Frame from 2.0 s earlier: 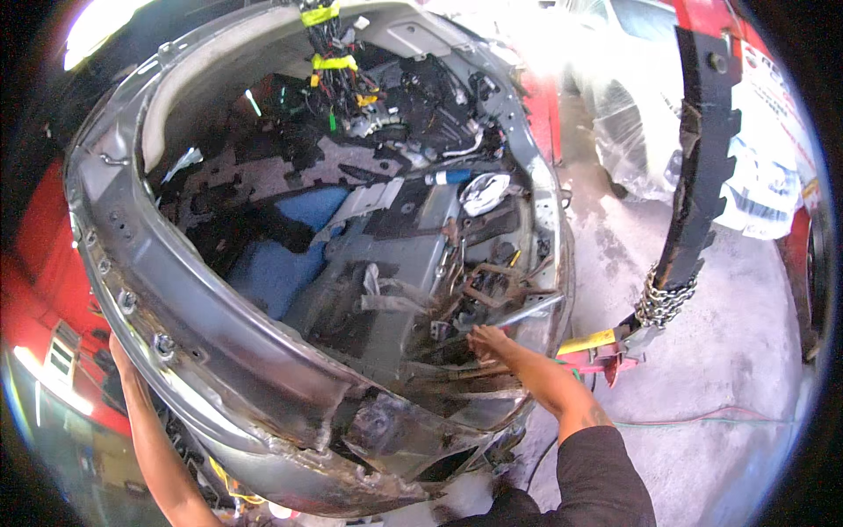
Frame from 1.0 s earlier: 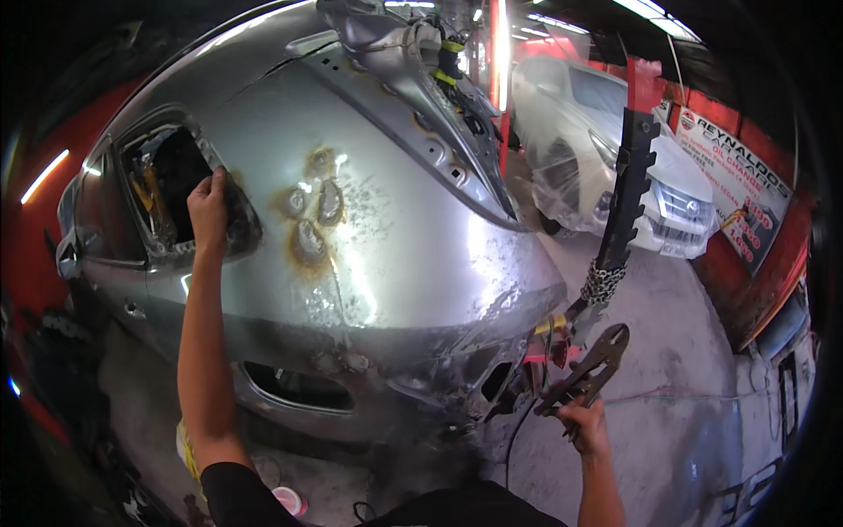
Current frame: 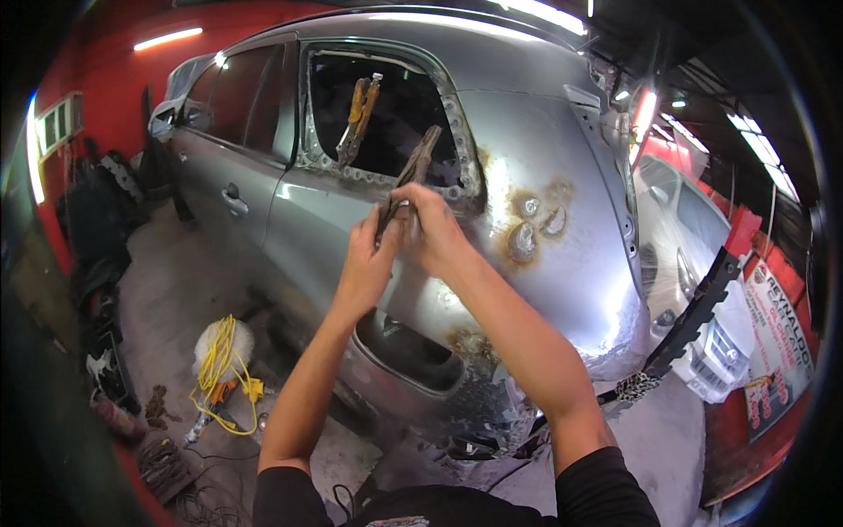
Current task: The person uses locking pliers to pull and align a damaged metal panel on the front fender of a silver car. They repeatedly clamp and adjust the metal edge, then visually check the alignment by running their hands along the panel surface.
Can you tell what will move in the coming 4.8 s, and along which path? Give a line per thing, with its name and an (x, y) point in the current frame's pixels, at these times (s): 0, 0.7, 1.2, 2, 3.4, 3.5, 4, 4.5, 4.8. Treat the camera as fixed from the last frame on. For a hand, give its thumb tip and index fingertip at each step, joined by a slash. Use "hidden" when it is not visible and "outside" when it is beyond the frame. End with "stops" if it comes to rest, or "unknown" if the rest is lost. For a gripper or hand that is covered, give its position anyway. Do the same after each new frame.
rusty locking pliers: (410, 182) (417, 150) (421, 152) (409, 149) stops
silver car quarter panel: (527, 250) (527, 250) (527, 250) (527, 250) (521, 255) (522, 254) (528, 260) (537, 265) (537, 266)
left hand: (396, 227)/(381, 213) (383, 155)/(403, 179) (382, 163)/(396, 165) (388, 175)/(394, 167) (391, 164)/(393, 164) (390, 163)/(393, 161) (393, 162)/(396, 165) (394, 164)/(395, 162) (389, 170)/(391, 161)
right hand: (403, 191)/(399, 202) (397, 148)/(399, 155) (400, 151)/(424, 151) (504, 297)/(514, 278) (629, 366)/(616, 353) stops

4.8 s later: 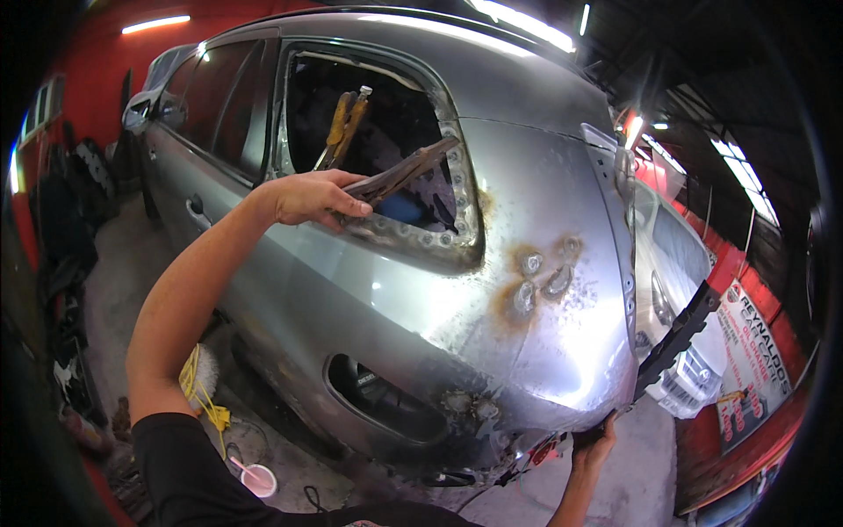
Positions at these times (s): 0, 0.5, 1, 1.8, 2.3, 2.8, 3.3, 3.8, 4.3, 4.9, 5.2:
silver car quarter panel: (522, 303) (523, 304) (530, 308) (531, 311) (547, 326) (516, 322) (530, 326) (539, 327) (531, 324) (532, 302) (527, 300)
left hand: (375, 208)/(376, 191) (379, 223)/(386, 197) (379, 215)/(386, 195) (376, 220)/(387, 196) (369, 219)/(389, 194) (362, 219)/(388, 188) (369, 220)/(392, 184) (381, 216)/(373, 202) (385, 214)/(369, 198) (536, 259)/(546, 221) (587, 231)/(606, 203)
right hand: (616, 413)/(602, 397) (616, 412)/(602, 397) (618, 413)/(605, 397) (617, 414)/(605, 397) (619, 417)/(607, 399) (617, 417)/(605, 400) (617, 417)/(605, 400) (618, 416)/(607, 400) (618, 417)/(604, 401) (640, 291)/(646, 274) (599, 214)/(603, 211)

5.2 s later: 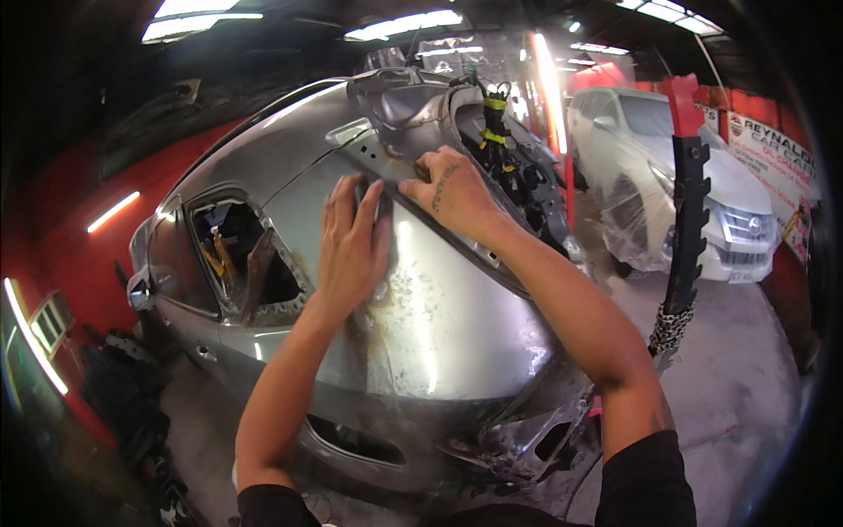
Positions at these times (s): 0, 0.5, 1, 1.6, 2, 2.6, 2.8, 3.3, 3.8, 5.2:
left hand: (387, 219)/(383, 181) (416, 169)/(416, 161) (418, 169)/(416, 162) (404, 184)/(403, 161) (345, 270)/(300, 255) (333, 274)/(301, 258) (331, 275)/(298, 256) (333, 272)/(295, 254) (329, 272)/(293, 256) (311, 270)/(287, 256)
right hand: (411, 186)/(427, 176) (425, 187)/(424, 176) (431, 179)/(428, 167) (418, 168)/(427, 169) (407, 153)/(434, 162) (396, 136)/(417, 133) (386, 132)/(409, 125) (387, 124)/(418, 121) (395, 125)/(419, 110) (499, 215)/(502, 191)

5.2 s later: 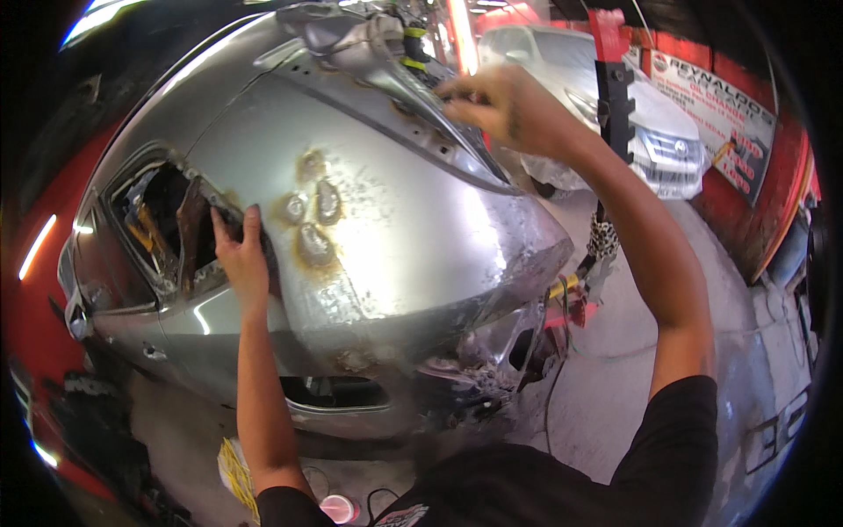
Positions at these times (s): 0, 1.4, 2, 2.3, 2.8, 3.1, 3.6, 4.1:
silver car quarter panel: (342, 231) (364, 263) (428, 256) (465, 228) (472, 227) (481, 227) (480, 243) (503, 227)
left hand: (255, 205)/(224, 201) (278, 252)/(245, 230) (388, 233)/(335, 213) (414, 151)/(355, 145) (401, 137)/(348, 123) (407, 136)/(354, 118) (415, 148)/(349, 148) (449, 166)/(418, 136)
right hand: (455, 111)/(452, 92) (627, 279)/(617, 277) (559, 244)/(551, 244) (527, 251)/(522, 253) (516, 265)/(509, 264) (512, 263)/(505, 263) (511, 259)/(504, 255) (515, 230)/(499, 223)

